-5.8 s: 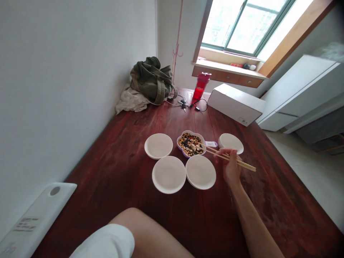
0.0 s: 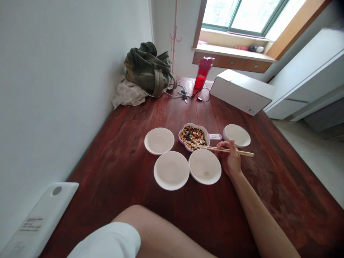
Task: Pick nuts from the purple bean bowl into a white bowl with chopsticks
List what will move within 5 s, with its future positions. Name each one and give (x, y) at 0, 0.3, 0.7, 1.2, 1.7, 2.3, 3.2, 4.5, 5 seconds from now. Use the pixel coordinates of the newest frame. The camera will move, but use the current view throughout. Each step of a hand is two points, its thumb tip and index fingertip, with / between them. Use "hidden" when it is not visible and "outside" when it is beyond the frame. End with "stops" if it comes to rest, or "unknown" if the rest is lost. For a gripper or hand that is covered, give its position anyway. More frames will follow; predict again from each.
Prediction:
right hand: (232, 140)/(219, 149) (238, 139)/(220, 149) (240, 140)/(221, 149) (233, 139)/(220, 149) (237, 138)/(220, 148) (226, 138)/(217, 147) (228, 138)/(216, 147) (238, 140)/(223, 146) (233, 139)/(217, 146)

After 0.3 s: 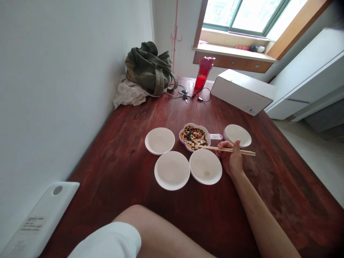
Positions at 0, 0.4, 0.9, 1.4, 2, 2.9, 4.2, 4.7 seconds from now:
right hand: (239, 140)/(221, 149) (241, 140)/(222, 149) (234, 140)/(221, 149) (238, 138)/(221, 148) (227, 138)/(218, 147) (229, 138)/(216, 147) (239, 140)/(224, 146) (234, 140)/(218, 147)

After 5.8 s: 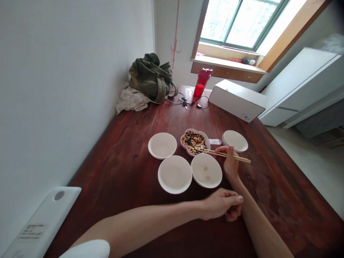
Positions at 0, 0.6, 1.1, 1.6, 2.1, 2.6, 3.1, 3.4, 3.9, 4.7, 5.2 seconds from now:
pair of wooden chopsticks: (224, 155) (228, 153) (229, 155) (233, 155) (232, 153) (229, 153) (235, 153) (237, 155) (236, 154) (234, 152) (240, 156)
white paper bowl: (206, 171) (206, 171) (206, 171) (208, 170) (213, 169) stops
left hand: (248, 201)/(239, 211) (234, 184)/(236, 200) (225, 179)/(234, 196) (225, 181)/(233, 197) (227, 185)/(234, 202) (225, 185)/(236, 199) (223, 183)/(236, 198) (222, 181)/(234, 196) stops
right hand: (231, 146)/(216, 152) (244, 145)/(229, 152) (247, 144)/(230, 157) (251, 147)/(233, 155) (249, 147)/(227, 151) (241, 145)/(222, 151) (254, 146)/(233, 152) (261, 146)/(237, 155) (248, 147)/(226, 151) (248, 144)/(228, 151) (261, 144)/(239, 155)

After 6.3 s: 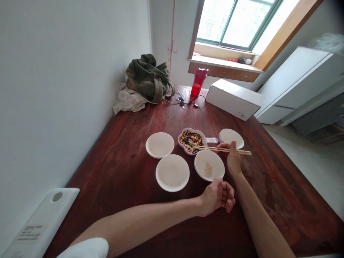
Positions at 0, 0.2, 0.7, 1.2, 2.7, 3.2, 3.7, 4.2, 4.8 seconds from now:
pair of wooden chopsticks: (223, 150) (225, 149) (226, 150) (223, 150) (226, 151) (224, 150) (222, 149) (224, 150) (233, 150)
right hand: (235, 141)/(220, 149) (239, 141)/(223, 148) (235, 141)/(220, 148) (230, 142)/(217, 149) (234, 142)/(221, 150) (225, 144)/(220, 147) (226, 143)/(218, 148) (229, 141)/(220, 148) (243, 141)/(232, 148)

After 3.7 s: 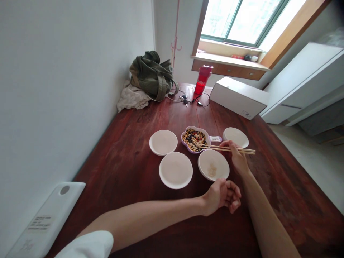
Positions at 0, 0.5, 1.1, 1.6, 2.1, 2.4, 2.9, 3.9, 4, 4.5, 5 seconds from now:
pair of wooden chopsticks: (226, 148) (228, 149) (237, 149) (231, 149) (228, 150) (232, 149) (229, 149) stops
right hand: (230, 141)/(222, 147) (234, 140)/(224, 147) (248, 140)/(236, 147) (244, 139)/(227, 145) (234, 140)/(222, 149) (242, 141)/(228, 147) (237, 140)/(223, 147) (243, 141)/(227, 147) (244, 141)/(227, 147) (242, 139)/(225, 147) (239, 139)/(225, 147)

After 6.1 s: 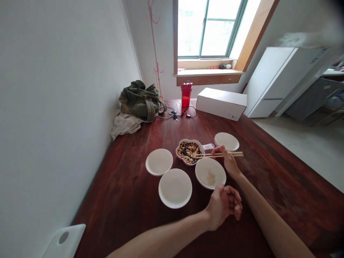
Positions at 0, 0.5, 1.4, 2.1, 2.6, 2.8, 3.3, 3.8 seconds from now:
pair of wooden chopsticks: (218, 155) (219, 154) (223, 152) (220, 156) (228, 154) (227, 155) (219, 155) (220, 155)
right hand: (222, 146)/(214, 156) (223, 145)/(215, 155) (235, 143)/(219, 151) (222, 147)/(214, 155) (238, 143)/(227, 154) (240, 143)/(228, 155) (225, 146)/(214, 153) (226, 147)/(214, 154)

